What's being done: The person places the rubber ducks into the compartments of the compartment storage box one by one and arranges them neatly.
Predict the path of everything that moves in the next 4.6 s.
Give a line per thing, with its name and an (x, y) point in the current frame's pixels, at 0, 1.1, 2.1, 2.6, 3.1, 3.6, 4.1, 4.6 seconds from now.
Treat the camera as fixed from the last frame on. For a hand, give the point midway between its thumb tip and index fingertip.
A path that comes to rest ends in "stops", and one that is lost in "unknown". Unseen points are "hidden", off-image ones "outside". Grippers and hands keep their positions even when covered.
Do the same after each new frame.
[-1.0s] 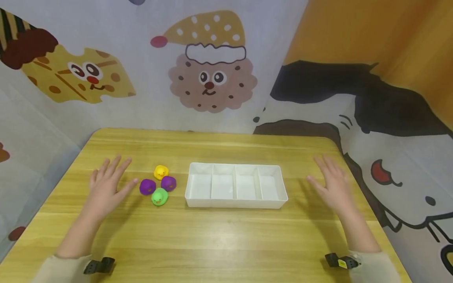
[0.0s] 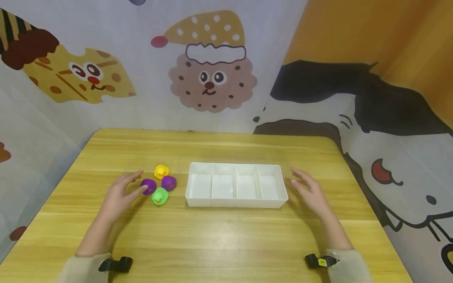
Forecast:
purple rubber duck: (149, 186) (149, 186) (150, 181) (159, 180) (175, 178) (195, 178) (214, 176) (232, 179)
left hand: (144, 180) (147, 186) (147, 182) (156, 181) (173, 179) (194, 178) (214, 177) (233, 179)
right hand: (294, 175) (285, 180) stops

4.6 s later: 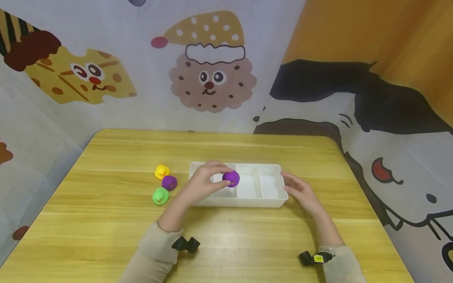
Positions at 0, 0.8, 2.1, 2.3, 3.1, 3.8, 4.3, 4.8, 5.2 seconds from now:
purple rubber duck: (231, 178) (259, 180) (269, 181) (269, 183) stops
left hand: (233, 178) (261, 179) (273, 180) (273, 182) (274, 184) (274, 185) (272, 180) (263, 176) (247, 177)

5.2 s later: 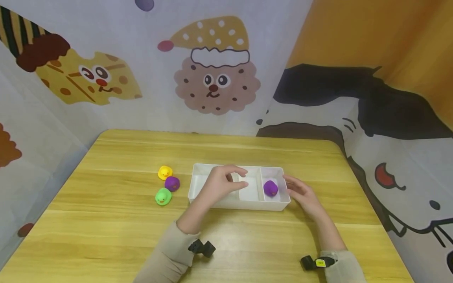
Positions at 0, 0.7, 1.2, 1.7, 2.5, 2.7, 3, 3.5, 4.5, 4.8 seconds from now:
green rubber duck: (163, 197) (163, 197) (163, 197) (163, 197) (163, 197) (164, 197) (164, 197) (164, 198) (169, 193) (176, 192)
left hand: (249, 179) (210, 182) (187, 187) (167, 195) (159, 198) (161, 198) (162, 198) (162, 199) (167, 195) (174, 194)

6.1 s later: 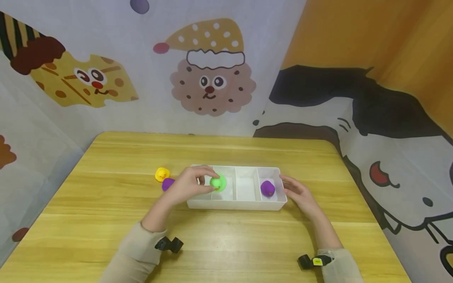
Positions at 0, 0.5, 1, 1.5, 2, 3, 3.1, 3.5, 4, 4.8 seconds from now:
green rubber duck: (219, 183) (230, 184) (237, 181) (244, 182) (245, 185) stops
left hand: (218, 186) (230, 185) (239, 181) (246, 182) (249, 185) (250, 189) (250, 189) (250, 189) (249, 184) (240, 179)

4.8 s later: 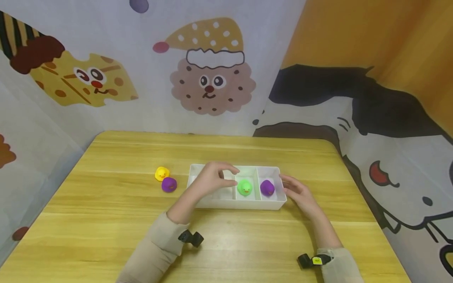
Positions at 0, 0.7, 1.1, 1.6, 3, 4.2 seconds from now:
left hand: (239, 179) (205, 168) (184, 165) (168, 164) (161, 173) (157, 168)

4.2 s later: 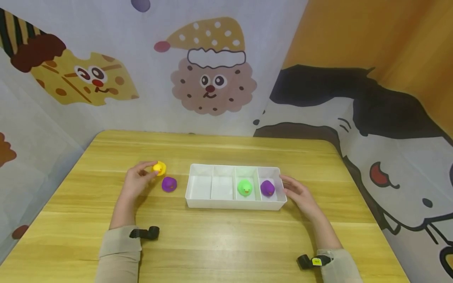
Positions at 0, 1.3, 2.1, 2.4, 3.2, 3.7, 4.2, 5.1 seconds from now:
yellow rubber duck: (159, 169) (185, 164) (208, 174) (215, 177) (222, 183) (223, 184) (223, 187) (223, 188)
left hand: (158, 167) (183, 163) (209, 174) (216, 176) (224, 183) (225, 183) stops

